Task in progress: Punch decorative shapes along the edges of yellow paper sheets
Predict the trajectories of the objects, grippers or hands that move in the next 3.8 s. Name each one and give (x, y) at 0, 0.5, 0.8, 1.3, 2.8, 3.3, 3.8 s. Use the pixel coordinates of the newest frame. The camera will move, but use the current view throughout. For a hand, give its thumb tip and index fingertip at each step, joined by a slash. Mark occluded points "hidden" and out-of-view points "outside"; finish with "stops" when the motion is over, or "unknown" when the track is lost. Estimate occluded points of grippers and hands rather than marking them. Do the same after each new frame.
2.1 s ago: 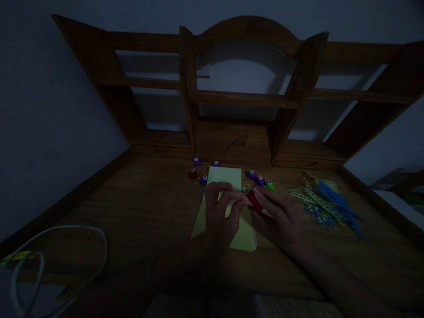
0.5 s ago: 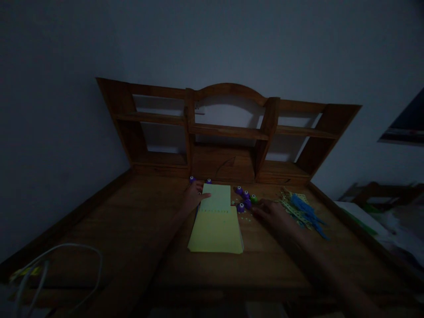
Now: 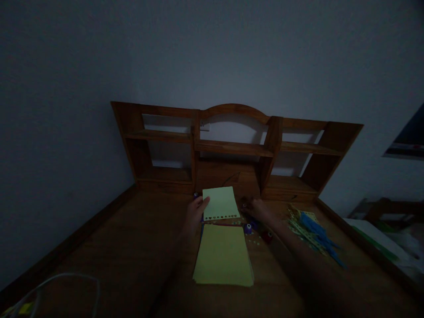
small yellow paper sheet with punched edge: (220, 203) (225, 206) (228, 209) (232, 204) (218, 207) (220, 209) (226, 212)
purple craft punch: (249, 207) (253, 206) (253, 214) (253, 215) (242, 223) (242, 224) (238, 229)
left hand: (211, 199)/(212, 201) (219, 207)/(218, 206) (220, 209)/(218, 208) (234, 223)/(234, 226) (229, 218)/(229, 228) (229, 220)/(230, 230) (231, 224)/(230, 229)
right hand: (245, 209)/(244, 205) (250, 206)/(249, 204) (248, 214)/(246, 211) (246, 216)/(244, 216) (244, 227)/(240, 219) (243, 226)/(239, 220) (241, 235)/(238, 227)

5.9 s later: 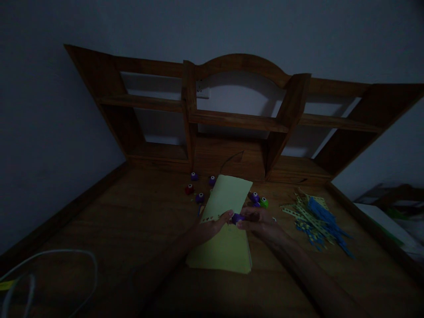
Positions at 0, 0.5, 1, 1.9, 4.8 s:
small yellow paper sheet with punched edge: (226, 200) (217, 189) (215, 188) (217, 189) (204, 173)
purple craft punch: (237, 218) (238, 216) (247, 206) (252, 212) (239, 196)
left hand: (232, 213)/(232, 213) (223, 204)/(223, 215) (223, 202)/(224, 216) (226, 204)/(223, 219) (209, 189)/(210, 200)
right hand: (239, 225)/(236, 218) (241, 223)/(237, 214) (252, 202)/(246, 200) (255, 203)/(252, 202) unknown

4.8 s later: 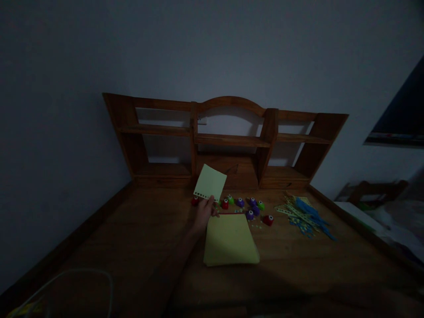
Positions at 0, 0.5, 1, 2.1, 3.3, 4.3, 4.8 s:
small yellow paper sheet with punched edge: (210, 183) (205, 182) (206, 184) (220, 184) (221, 193) (220, 196) (219, 198)
green craft punch: (231, 200) (231, 200) (230, 196) (240, 209) (242, 206) (240, 209) (239, 208)
left hand: (216, 196)/(216, 207) (215, 195)/(214, 203) (212, 194)/(214, 204) (224, 198)/(223, 212) (233, 208)/(232, 211) (231, 206)/(231, 220) (231, 205)/(230, 220)

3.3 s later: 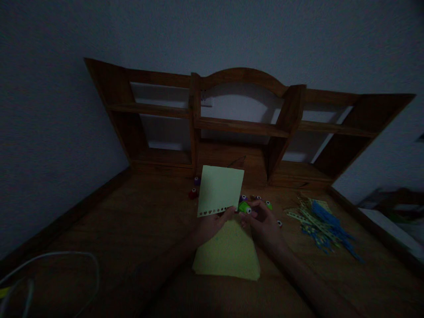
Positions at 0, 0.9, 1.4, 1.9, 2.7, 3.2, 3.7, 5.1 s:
green craft punch: (244, 208) (241, 210) (240, 209) (238, 215) (239, 214) (240, 211) (240, 211) (239, 215)
left hand: (233, 209)/(231, 212) (230, 206)/(229, 223) (230, 205)/(228, 223) unknown
right hand: (243, 216)/(250, 210) (241, 218)/(244, 208) (242, 215)/(243, 205) (238, 223)/(237, 209) (241, 219)/(241, 210) (243, 215)/(241, 210) (244, 213)/(243, 209) (243, 216)/(240, 213)

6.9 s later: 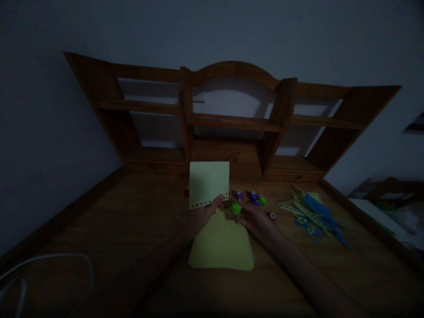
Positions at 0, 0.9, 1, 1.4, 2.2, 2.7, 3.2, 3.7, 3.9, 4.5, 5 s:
small yellow paper sheet with punched edge: (209, 184) (213, 183) (214, 185) (217, 185) (222, 190) (224, 191) (223, 191) (224, 192) (224, 193) (225, 195) (225, 196)
green craft punch: (236, 208) (242, 198) (242, 199) (237, 200) (235, 206) (234, 208) stops
left hand: (222, 197)/(220, 206) (222, 196)/(218, 213) (222, 197)/(220, 212) (224, 200)/(221, 210) (228, 209)/(222, 216) (228, 206)/(224, 217) (228, 204)/(223, 219) (228, 206)/(223, 219) (228, 206)/(222, 221) (229, 208)/(223, 223) (230, 210)/(223, 225)
right hand: (241, 202)/(237, 205) (248, 197)/(244, 196) (247, 197)/(244, 195) (240, 206)/(240, 198) (238, 206)/(236, 204) (237, 209)/(236, 206) (237, 208)/(236, 206) (236, 211)/(235, 209) (235, 213)/(235, 209) stops

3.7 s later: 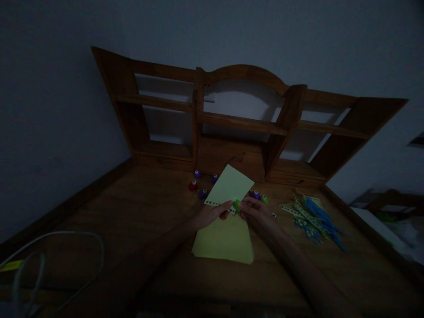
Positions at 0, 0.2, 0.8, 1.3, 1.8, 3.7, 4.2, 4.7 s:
small yellow paper sheet with punched edge: (229, 188) (230, 189) (230, 191) (230, 192) (228, 189) (215, 177) (216, 177) (207, 173)
green craft punch: (237, 205) (238, 205) (238, 206) (238, 207) (237, 207) hidden (250, 201) (233, 217)
left hand: (233, 201)/(226, 213) (233, 202)/(225, 215) (233, 204)/(227, 217) (234, 206)/(227, 220) (233, 203)/(229, 213) (225, 190)/(223, 205) (226, 191)/(223, 205) (219, 186)/(216, 198)

